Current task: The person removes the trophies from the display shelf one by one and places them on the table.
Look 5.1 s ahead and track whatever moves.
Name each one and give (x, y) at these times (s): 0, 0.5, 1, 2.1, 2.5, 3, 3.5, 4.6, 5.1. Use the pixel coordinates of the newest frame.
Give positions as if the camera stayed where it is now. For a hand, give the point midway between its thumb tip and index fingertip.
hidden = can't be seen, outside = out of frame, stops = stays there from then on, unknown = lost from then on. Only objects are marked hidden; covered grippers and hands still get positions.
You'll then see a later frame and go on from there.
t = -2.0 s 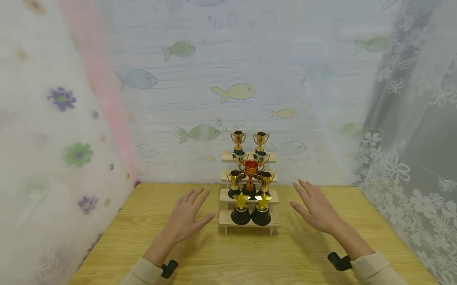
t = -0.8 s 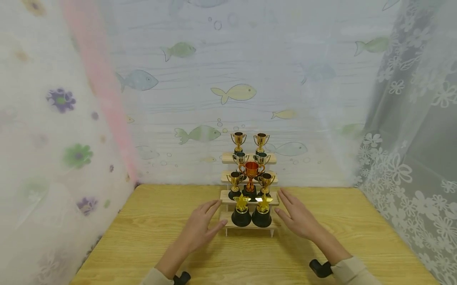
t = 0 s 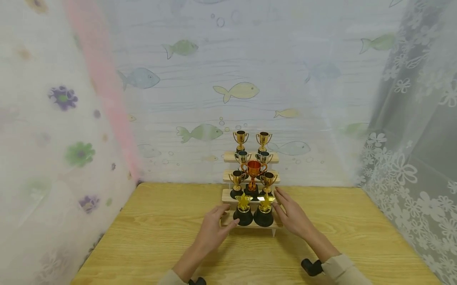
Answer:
gold star trophy with black base: (243, 211) (243, 210) (243, 209) (242, 209) (239, 209) (235, 208) (229, 206) (217, 203) (210, 199)
left hand: (233, 212) (242, 211) (245, 210) (243, 210) (240, 209) (234, 208) (228, 206) (218, 204) (212, 201)

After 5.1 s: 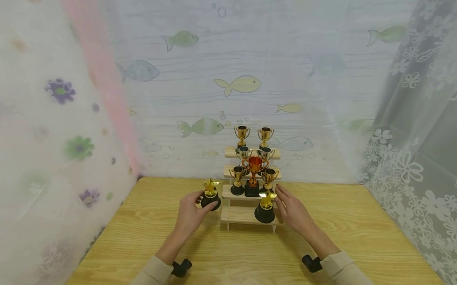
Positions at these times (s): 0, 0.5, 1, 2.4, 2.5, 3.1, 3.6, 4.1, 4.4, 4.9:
gold star trophy with black base: (211, 196) (206, 192) (203, 188) (197, 185) stops
left hand: (212, 197) (207, 194) (203, 190) (196, 186) (196, 187) (196, 188) (191, 191) (192, 194) (195, 195) (202, 198)

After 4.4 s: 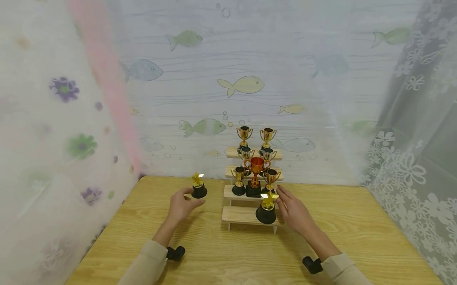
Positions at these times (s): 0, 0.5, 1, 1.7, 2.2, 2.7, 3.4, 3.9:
left hand: (197, 194) (203, 197) (215, 200) (231, 204) (248, 206) (257, 206) (265, 208) (267, 208)

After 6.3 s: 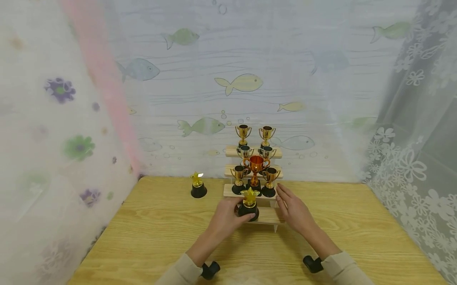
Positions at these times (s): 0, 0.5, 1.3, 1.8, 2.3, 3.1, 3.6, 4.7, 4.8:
gold star trophy with black base: (249, 205) (241, 204) (225, 203) (213, 202) (202, 199) (187, 197) (182, 195) (177, 196) (177, 196)
left hand: (249, 206) (241, 205) (225, 205) (211, 203) (202, 202) (188, 200) (181, 198) (176, 199) (175, 199)

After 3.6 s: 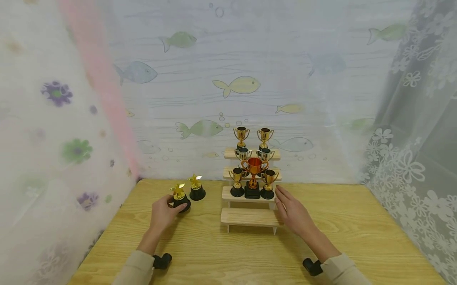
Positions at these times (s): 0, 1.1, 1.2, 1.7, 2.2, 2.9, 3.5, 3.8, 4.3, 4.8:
left hand: (180, 201) (174, 202) (174, 202) (171, 205) (172, 207) (187, 206) (205, 200) (213, 198) (225, 192) (232, 189)

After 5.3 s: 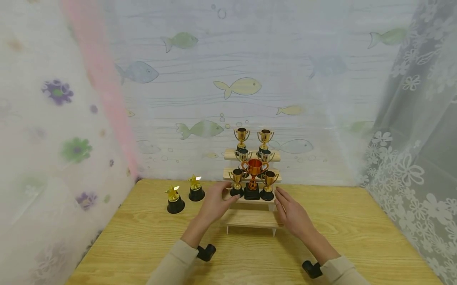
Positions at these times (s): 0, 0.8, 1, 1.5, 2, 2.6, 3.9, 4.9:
small gold cup trophy: (237, 183) (237, 183) (237, 183) (237, 183) (234, 182) (229, 181) (214, 183) (209, 188)
left hand: (235, 189) (237, 187) (237, 187) (238, 188) (236, 187) (230, 186) (216, 190) (210, 193)

